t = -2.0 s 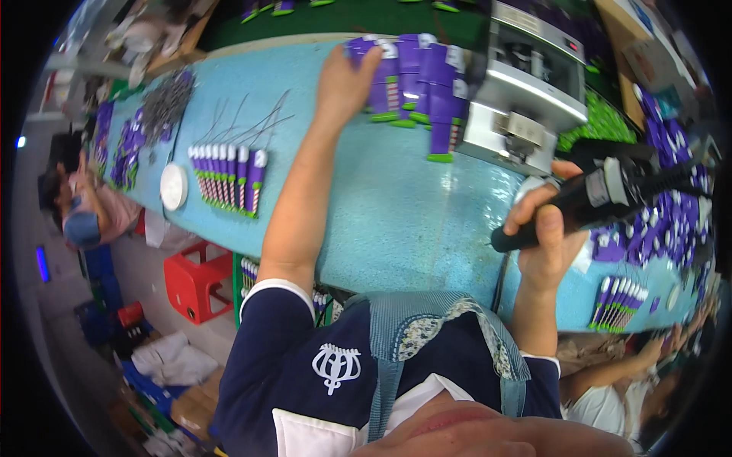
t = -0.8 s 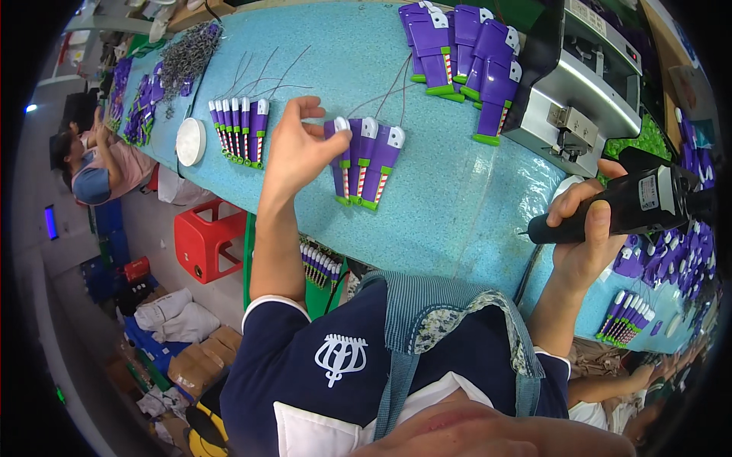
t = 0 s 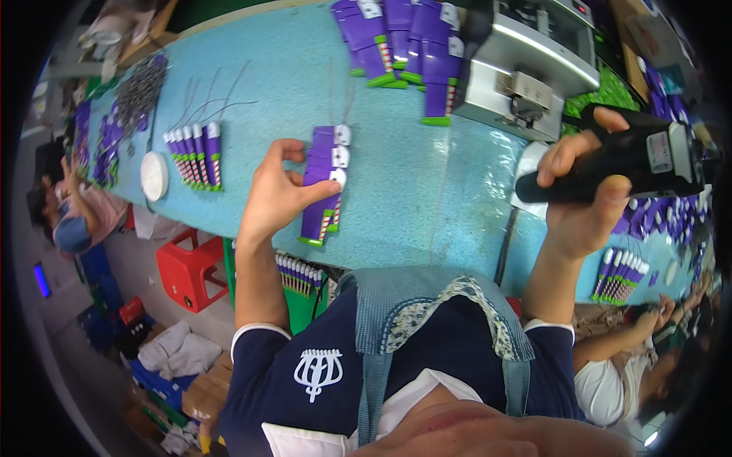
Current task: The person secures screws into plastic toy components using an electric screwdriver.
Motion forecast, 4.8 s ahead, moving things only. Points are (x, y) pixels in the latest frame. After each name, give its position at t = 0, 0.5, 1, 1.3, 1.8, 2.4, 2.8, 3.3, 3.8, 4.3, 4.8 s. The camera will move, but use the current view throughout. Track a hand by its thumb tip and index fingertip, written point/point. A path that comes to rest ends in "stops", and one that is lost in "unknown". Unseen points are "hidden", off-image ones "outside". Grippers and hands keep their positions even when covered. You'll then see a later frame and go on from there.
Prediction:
black electric screwdriver: (612, 166) (643, 139) (624, 226) (615, 218) (641, 131) (622, 208) (614, 211) (642, 148) (616, 217) (646, 139) (618, 174)
bunch of three purple toy wings: (326, 183) (415, 192) (463, 207) (463, 211) (464, 192) (465, 199) (463, 197) (462, 192) (464, 193) (473, 199) (480, 214)
left hand: (333, 188)/(305, 153) (440, 204)/(430, 157) (492, 224)/(488, 168) (492, 226)/(487, 175) (497, 191)/(485, 155) (491, 213)/(481, 161) (491, 207)/(477, 152) (490, 189)/(474, 161) (494, 198)/(476, 152) (502, 201)/(486, 161) (508, 229)/(501, 175)
right hand: (621, 185)/(592, 107) (680, 244)/(651, 81) (648, 344)/(638, 150) (640, 332)/(615, 154) (711, 225)/(638, 63) (668, 315)/(624, 136) (662, 306)/(614, 114) (702, 249)/(644, 83) (646, 337)/(610, 155) (705, 252)/(663, 67) (669, 278)/(607, 113)

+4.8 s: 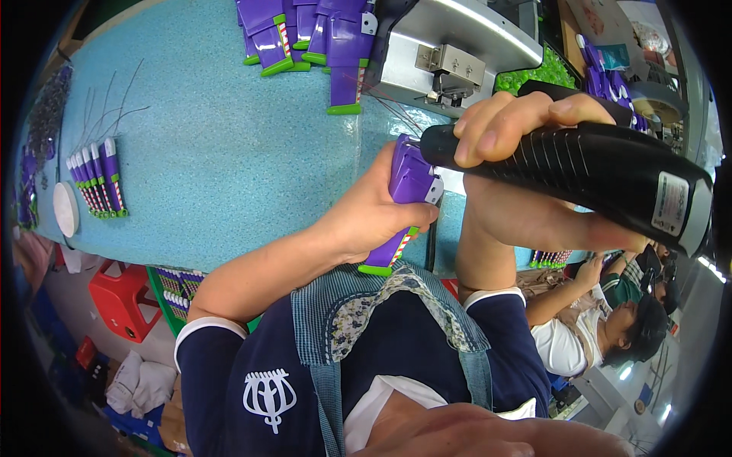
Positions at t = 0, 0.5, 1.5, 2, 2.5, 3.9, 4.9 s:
black electric screwdriver: (578, 166) (589, 152) (572, 180) (595, 158) (566, 197) (514, 132) (493, 130)
bunch of three purple toy wings: (406, 203) (405, 201) (404, 198) (405, 188) (399, 192) (315, 141) (286, 29)
bunch of three purple toy wings: (105, 178) (105, 178) (105, 178) (105, 178) (105, 178) (105, 178) (114, 155)
left hand: (438, 216)/(425, 156) (437, 209)/(424, 159) (438, 200)/(421, 155) (439, 177)/(417, 152) (435, 185)/(414, 152) (296, 129)/(364, 96) (132, 159)/(94, 168)
right hand: (631, 267)/(575, 102) (647, 261)/(593, 73) (618, 278)/(559, 106) (655, 260)/(614, 96) (614, 300)/(554, 119) (405, 193)/(465, 81) (406, 158)/(453, 79)

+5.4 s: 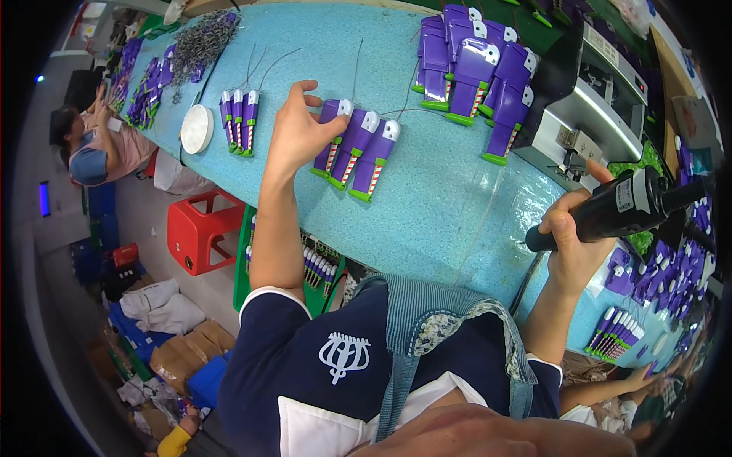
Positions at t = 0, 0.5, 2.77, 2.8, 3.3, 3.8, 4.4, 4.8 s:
black electric screwdriver: (606, 211) (611, 220) (667, 212) (669, 225) (638, 259) (665, 211) (639, 265) (665, 207)
bunch of three purple toy wings: (355, 149) (364, 154) (512, 229) (517, 232) (515, 227) (516, 224) (516, 222) (519, 233)
left hand: (348, 120)/(313, 88) (355, 139)/(329, 94) (537, 242)/(533, 206) (538, 243)/(535, 206) (533, 241)/(533, 194) (537, 232)/(528, 202) (535, 232)/(528, 194) (535, 245)/(534, 201)
right hand: (548, 208)/(587, 165) (558, 213)/(595, 171) (692, 310)/(683, 170) (691, 319)/(681, 176) (644, 347)/(645, 212) (691, 297)/(672, 167) (650, 353)/(644, 211) (688, 302)/(676, 165)

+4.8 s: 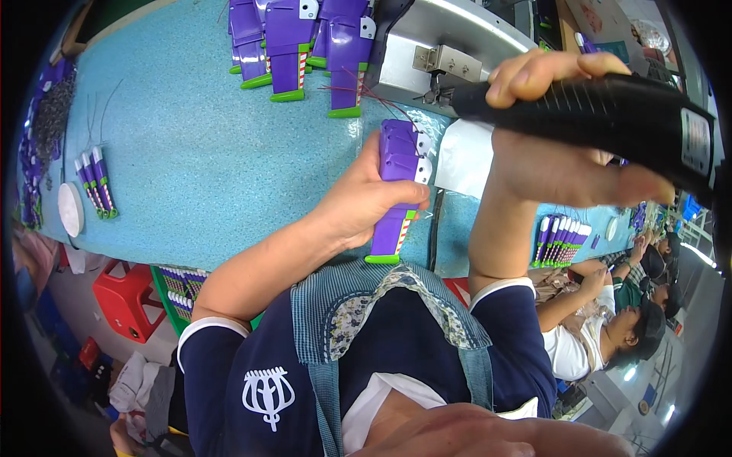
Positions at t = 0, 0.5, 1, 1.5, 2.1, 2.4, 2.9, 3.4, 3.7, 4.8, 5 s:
black electric screwdriver: (595, 114) (565, 163) (593, 124) (570, 174) (599, 154) (575, 194) (604, 207) (515, 147) (521, 135) (509, 124) (511, 129)
bunch of three purple toy wings: (399, 190) (407, 204) (408, 196) (406, 200) (407, 189) (406, 193) (395, 184) (376, 200) (365, 188) (359, 28) (359, 28)
bunch of three purple toy wings: (96, 184) (96, 184) (96, 184) (96, 184) (96, 184) (96, 184) (96, 184) (96, 184) (96, 184) (122, 163) (140, 163)
left hand: (428, 194)/(413, 142) (436, 216)/(426, 156) (437, 202)/(428, 152) (437, 204)/(424, 154) (442, 173)/(422, 152) (437, 182)/(421, 155) (429, 166)/(420, 150) (343, 180)/(410, 196) (323, 155)/(401, 178) (99, 148)/(85, 156) (111, 151)/(92, 144)
right hand: (652, 222)/(605, 59) (620, 259)/(557, 92) (655, 218)/(598, 61) (618, 274)/(556, 101) (664, 253)/(614, 81) (625, 305)/(570, 114) (667, 330)/(679, 116) (398, 179)/(470, 89) (411, 206)/(475, 80) (458, 124)/(481, 70) (461, 128)/(486, 71)

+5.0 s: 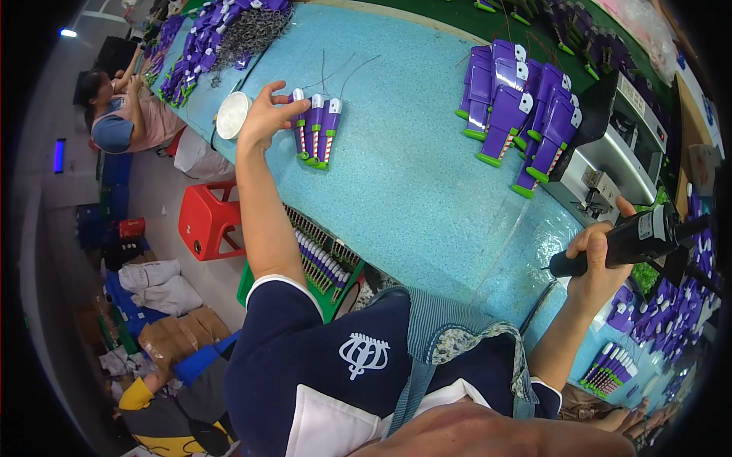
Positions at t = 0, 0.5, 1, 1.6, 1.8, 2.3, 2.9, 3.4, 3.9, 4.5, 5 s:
black electric screwdriver: (622, 244) (623, 250) (648, 246) (679, 240) (671, 261) (651, 284) (671, 264) (647, 289) (675, 227) (662, 282) (643, 301)
bunch of three purple toy wings: (316, 129) (310, 135) (320, 149) (527, 253) (533, 253) stops
left hand: (308, 104)/(284, 86) (323, 125)/(308, 117) (336, 137)/(313, 120) (542, 254)/(536, 228) (547, 259)/(547, 228) (555, 274)/(554, 244) (551, 265)/(552, 236) (546, 274)/(550, 231) (555, 258)/(547, 244) (545, 269)/(546, 239) (546, 270)/(545, 234)

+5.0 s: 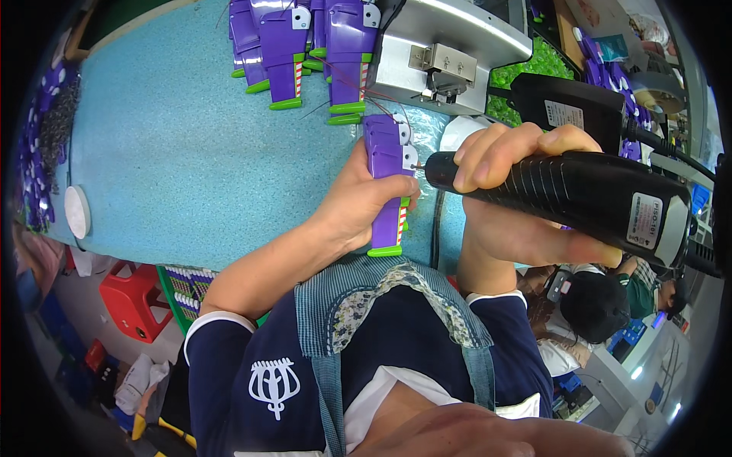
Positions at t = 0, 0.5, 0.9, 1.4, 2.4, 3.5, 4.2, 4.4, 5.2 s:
black electric screwdriver: (566, 192) (588, 102) (558, 151) (591, 133) (564, 154) (566, 187) (511, 152) (516, 156) (500, 156)
bunch of three purple toy wings: (390, 184) (397, 197) (402, 202) (406, 201) (407, 198) (401, 188) (374, 211) (351, 183) (280, 27)
left hand: (418, 186)/(402, 145) (422, 211)/(411, 153) (426, 222)/(418, 154) (431, 216)/(424, 151) (440, 201)/(423, 149) (434, 181)/(412, 145) (324, 193)/(412, 184) (313, 181)/(385, 152) (316, 7)/outside
right hand: (609, 279)/(553, 127) (644, 196)/(590, 40) (613, 244)/(542, 83) (653, 239)/(600, 60) (627, 250)/(549, 81) (608, 287)/(546, 116) (435, 182)/(459, 102) (464, 176)/(473, 100) (436, 174)/(453, 111)

